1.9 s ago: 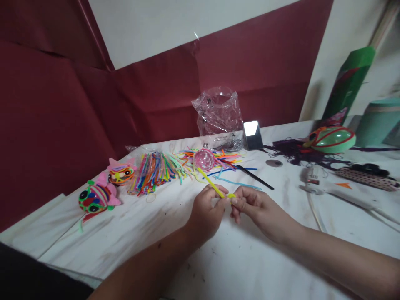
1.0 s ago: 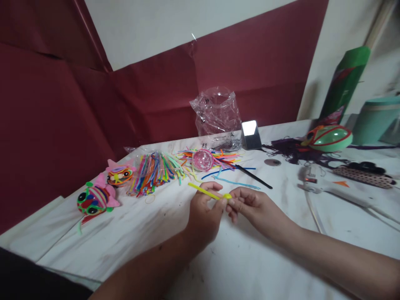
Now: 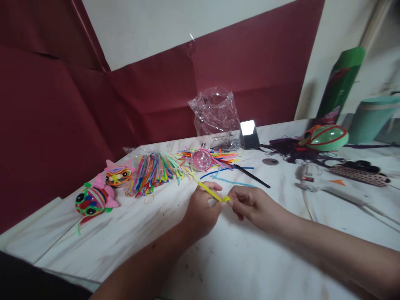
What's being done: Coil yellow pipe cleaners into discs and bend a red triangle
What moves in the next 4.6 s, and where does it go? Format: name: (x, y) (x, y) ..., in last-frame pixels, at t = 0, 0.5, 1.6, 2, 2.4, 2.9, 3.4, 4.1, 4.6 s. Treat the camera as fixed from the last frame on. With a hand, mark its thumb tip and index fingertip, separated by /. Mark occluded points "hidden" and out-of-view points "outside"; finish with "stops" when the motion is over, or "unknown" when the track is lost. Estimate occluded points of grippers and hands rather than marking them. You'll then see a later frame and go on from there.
left hand: (223, 202)/(225, 203) (221, 198)/(222, 201) (218, 194)/(220, 196) (223, 198)/(225, 200) (222, 200)/(224, 201) (223, 199)/(224, 200) (223, 201)/(225, 203) (225, 209)/(227, 208) (224, 198)/(225, 198)
right hand: (229, 202)/(234, 209) (225, 199)/(226, 203) (228, 196)/(234, 205) (226, 195)/(233, 205) (227, 200)/(235, 207) (229, 196)/(232, 206) (229, 196)/(233, 206) (229, 209)/(237, 218) (229, 192)/(233, 202)

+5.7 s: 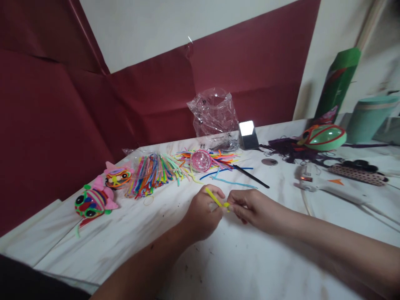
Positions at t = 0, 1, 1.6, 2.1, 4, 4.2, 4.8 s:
yellow pipe cleaner: (219, 203) (215, 197) (215, 197) (214, 183) (236, 166) (237, 159) (234, 159)
left hand: (224, 208)/(226, 209) (220, 200)/(221, 203) (225, 199)/(221, 203) (217, 187)/(222, 194) (241, 164)/(246, 180) (241, 163)/(238, 167) (235, 162)/(240, 172)
right hand: (229, 208)/(237, 215) (226, 197)/(228, 206) (224, 192)/(227, 204) (221, 183)/(224, 195) (249, 167)/(250, 182) (250, 158)/(248, 172) (248, 158)/(247, 169)

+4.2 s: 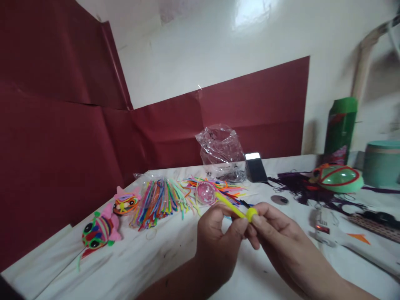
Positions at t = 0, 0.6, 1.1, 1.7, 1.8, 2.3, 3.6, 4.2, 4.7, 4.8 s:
yellow pipe cleaner: (242, 214) (239, 212) (240, 215) (239, 210) (239, 210) (236, 215) (240, 225) (235, 217) (245, 228) (247, 228)
left hand: (246, 219)/(243, 223) (240, 216)/(245, 229) (235, 221)/(235, 232) (240, 214)/(239, 220) (241, 214)/(240, 218) (239, 219)/(240, 229) (243, 230)/(246, 232) (226, 209)/(227, 215) (237, 213)/(238, 221) (237, 213)/(238, 220)
right hand: (253, 216)/(252, 230) (252, 214)/(252, 225) (243, 225)/(246, 237) (248, 213)/(250, 226) (251, 211)/(252, 224) (247, 221)/(253, 235) (245, 229)/(250, 240) (245, 216)/(245, 225) (242, 218)/(247, 230) (243, 216)/(246, 226)

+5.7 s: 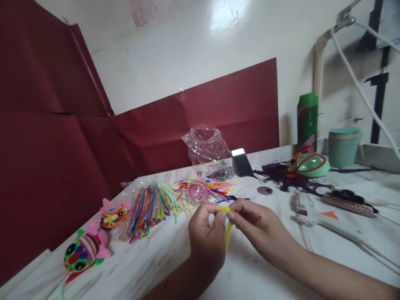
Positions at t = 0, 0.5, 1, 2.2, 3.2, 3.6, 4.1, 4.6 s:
left hand: (222, 210)/(224, 216) (222, 216)/(225, 223) (225, 210)/(226, 213) (221, 212)/(224, 220) (223, 214)/(226, 223) (219, 209)/(222, 218) (223, 212)/(227, 218) (214, 207)/(218, 210)

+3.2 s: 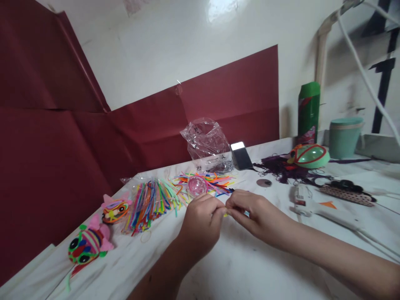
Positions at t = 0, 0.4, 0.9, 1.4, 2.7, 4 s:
yellow pipe cleaner: (226, 214) (228, 211) (229, 208) (224, 206) (229, 208) (227, 201)
left hand: (222, 207)/(225, 215) (217, 203)/(221, 211) (222, 205)/(226, 211) (213, 200)/(217, 204) (220, 204)/(223, 210) (222, 200)/(224, 201)

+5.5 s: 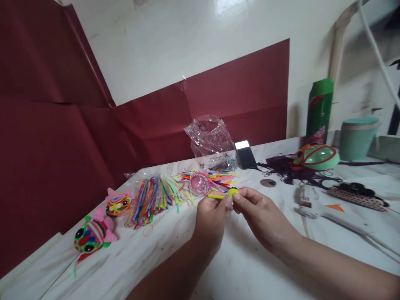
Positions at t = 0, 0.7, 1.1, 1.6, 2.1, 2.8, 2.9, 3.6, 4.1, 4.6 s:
yellow pipe cleaner: (228, 194) (224, 203) (222, 207) (220, 212) (220, 215) (222, 215) (222, 214) (221, 214) (219, 210) (218, 211)
left hand: (232, 198)/(230, 207) (224, 210)/(221, 214) (220, 211)/(219, 219) (217, 215)/(217, 222) (218, 217)/(217, 226) (218, 218)/(217, 226) (218, 217)/(217, 225) (218, 218)/(218, 227) (220, 215)/(219, 221) (218, 214)/(214, 219)
right hand: (234, 193)/(237, 204) (229, 201)/(236, 214) (226, 206)/(232, 218) (224, 214)/(232, 223) (225, 215)/(236, 225) (224, 216)/(235, 224) (224, 213)/(235, 222) (224, 216)/(235, 224) (225, 210)/(229, 220) (224, 214)/(225, 220)

